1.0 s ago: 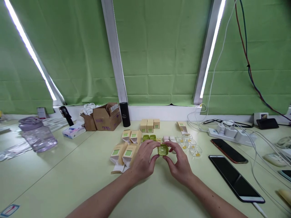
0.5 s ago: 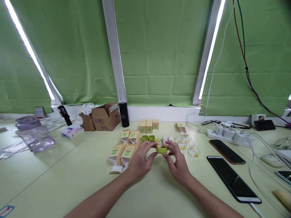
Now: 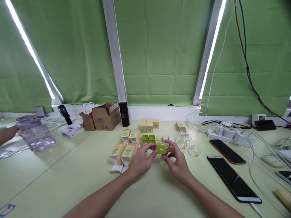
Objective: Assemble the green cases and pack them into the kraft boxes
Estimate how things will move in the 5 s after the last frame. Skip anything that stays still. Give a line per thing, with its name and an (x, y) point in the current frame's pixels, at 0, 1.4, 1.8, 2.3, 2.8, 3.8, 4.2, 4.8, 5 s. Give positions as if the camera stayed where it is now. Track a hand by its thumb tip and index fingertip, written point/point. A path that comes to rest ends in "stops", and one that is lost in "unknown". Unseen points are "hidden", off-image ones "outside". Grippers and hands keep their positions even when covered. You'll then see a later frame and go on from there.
green square case shell: (161, 148) (160, 155) (152, 143) (154, 144) (153, 144) (157, 149) (157, 149) (159, 151) (159, 151)
small pale yellow insert: hidden hidden hidden hidden hidden (166, 145) (166, 146) (162, 151) (161, 151)
left hand: (157, 150)/(158, 147) (157, 158)/(164, 149) (153, 148)/(151, 139) (156, 150)/(152, 140) (155, 149)/(151, 140) (156, 156)/(156, 144) (157, 156)/(156, 144) (157, 157)/(159, 146) (158, 158)/(160, 147)
right hand: (163, 155)/(164, 143) (162, 153)/(160, 150) (164, 157)/(158, 154) (159, 157)/(156, 153) (164, 154)/(158, 154) (168, 144)/(167, 149) (166, 147)/(166, 144) (165, 151)/(161, 150) (165, 152)/(161, 150)

